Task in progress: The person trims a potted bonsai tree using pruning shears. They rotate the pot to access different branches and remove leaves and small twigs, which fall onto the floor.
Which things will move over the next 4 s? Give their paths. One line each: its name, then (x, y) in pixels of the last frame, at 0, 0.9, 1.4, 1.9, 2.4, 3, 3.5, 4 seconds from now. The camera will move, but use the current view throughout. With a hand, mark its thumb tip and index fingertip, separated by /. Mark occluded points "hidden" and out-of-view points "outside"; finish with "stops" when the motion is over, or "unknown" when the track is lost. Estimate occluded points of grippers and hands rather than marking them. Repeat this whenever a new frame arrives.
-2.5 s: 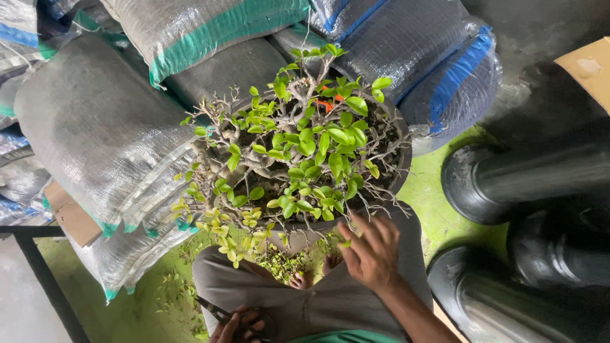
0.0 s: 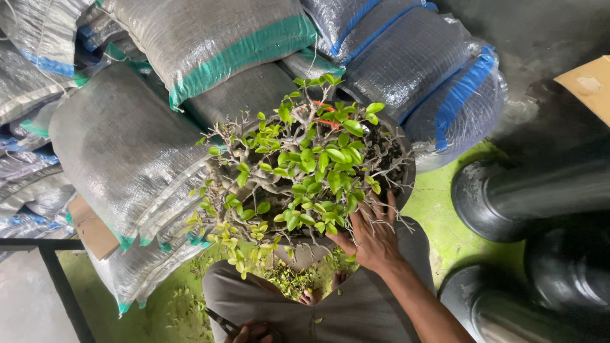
black pruning shears: (234, 329) (242, 336) (241, 333) (256, 324) (259, 317) (255, 321) stops
left hand: (245, 327)/(256, 319) (247, 328)/(256, 319) (250, 327)/(257, 318) (262, 322)/(268, 312) (266, 313)/(277, 306) (262, 316)/(273, 311) stops
right hand: (329, 235)/(347, 198) (326, 281)/(329, 268) (325, 249)/(324, 216) (295, 326)/(293, 305) (326, 251)/(340, 218) (337, 228)/(315, 226) (322, 255)/(336, 227) (322, 249)/(341, 219)

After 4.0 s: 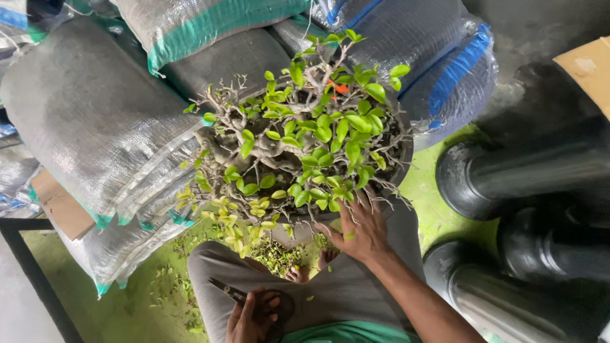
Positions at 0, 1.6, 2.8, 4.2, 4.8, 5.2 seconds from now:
right hand: (318, 228)/(337, 198) (362, 170)/(364, 153) (362, 177)/(384, 154) (406, 144)/(409, 141) (431, 161)/(435, 157) (363, 236)/(369, 218)

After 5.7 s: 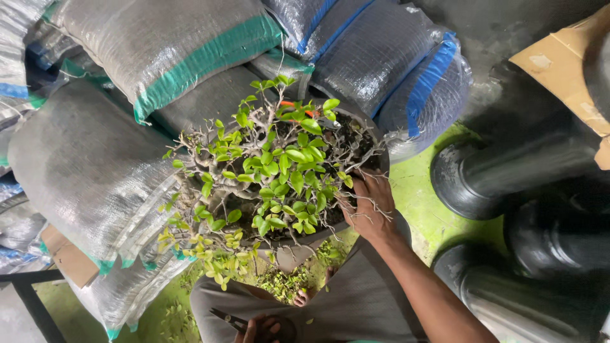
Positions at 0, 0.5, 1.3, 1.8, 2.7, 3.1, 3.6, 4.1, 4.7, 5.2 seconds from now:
black pruning shears: (246, 327) (246, 323) (244, 325) (251, 320) (352, 281) (388, 273) (414, 247) (374, 209) (372, 208) (386, 215)
left hand: (251, 319)/(264, 313) (249, 319)/(262, 312) (249, 320)/(260, 313) (268, 322)/(265, 313) (353, 272)/(358, 275) (363, 265)/(360, 242) (374, 199)/(361, 172) (333, 197)/(327, 174) (338, 202)/(333, 172) (340, 227)/(342, 205)
right hand: (337, 195)/(348, 174) (341, 192)/(343, 170) (359, 176)/(359, 174) (358, 174)/(360, 166) (363, 299)/(356, 273) (396, 295)/(398, 283) (412, 270)/(422, 258) (380, 231)/(394, 209) (367, 223)/(380, 206) (389, 226)/(396, 217)

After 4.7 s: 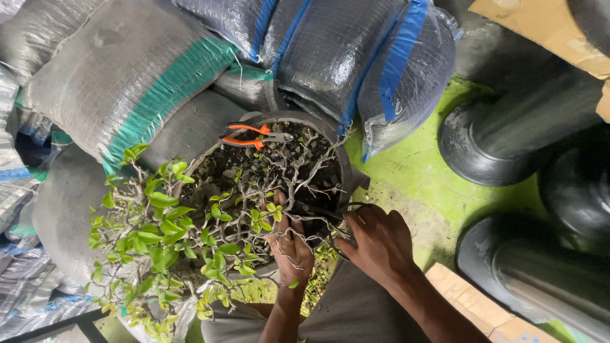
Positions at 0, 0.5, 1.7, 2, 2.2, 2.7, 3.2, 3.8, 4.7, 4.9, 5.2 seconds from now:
black pruning shears: (340, 220) (358, 224) outside outside outside outside outside outside outside (245, 339) (245, 341)
left hand: (284, 231)/(282, 197) (308, 249)/(304, 226) (254, 336)/(266, 322) (253, 334)/(265, 330) (253, 334)/(268, 331) (251, 336)/(260, 331) stops
right hand: (338, 237)/(348, 217) (362, 236)/(369, 224) (299, 264)/(309, 234) (306, 228)/(306, 201) (308, 217)/(314, 181) (296, 225)/(285, 194) (303, 219)/(292, 196) (329, 175)/(330, 149) (326, 224)/(314, 207) (334, 217)/(336, 220) (302, 240)/(317, 222)

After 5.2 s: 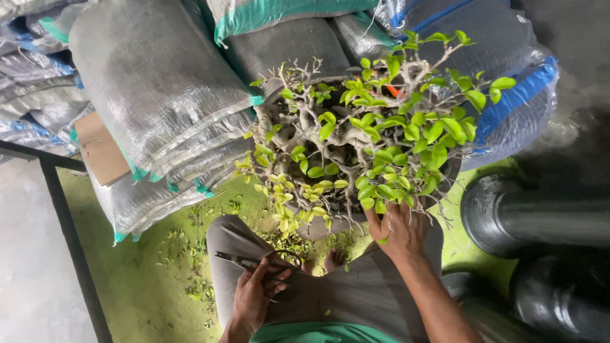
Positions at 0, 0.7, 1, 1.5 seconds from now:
black pruning shears: (255, 265) (253, 267) (251, 268) (241, 271)
left hand: (266, 260)/(275, 263) (265, 262)/(274, 266) (263, 263)/(271, 266) (265, 277)/(270, 268)
right hand: (370, 207)/(385, 199) (370, 190)/(381, 193) (372, 191)/(383, 181) (386, 171)/(405, 142)

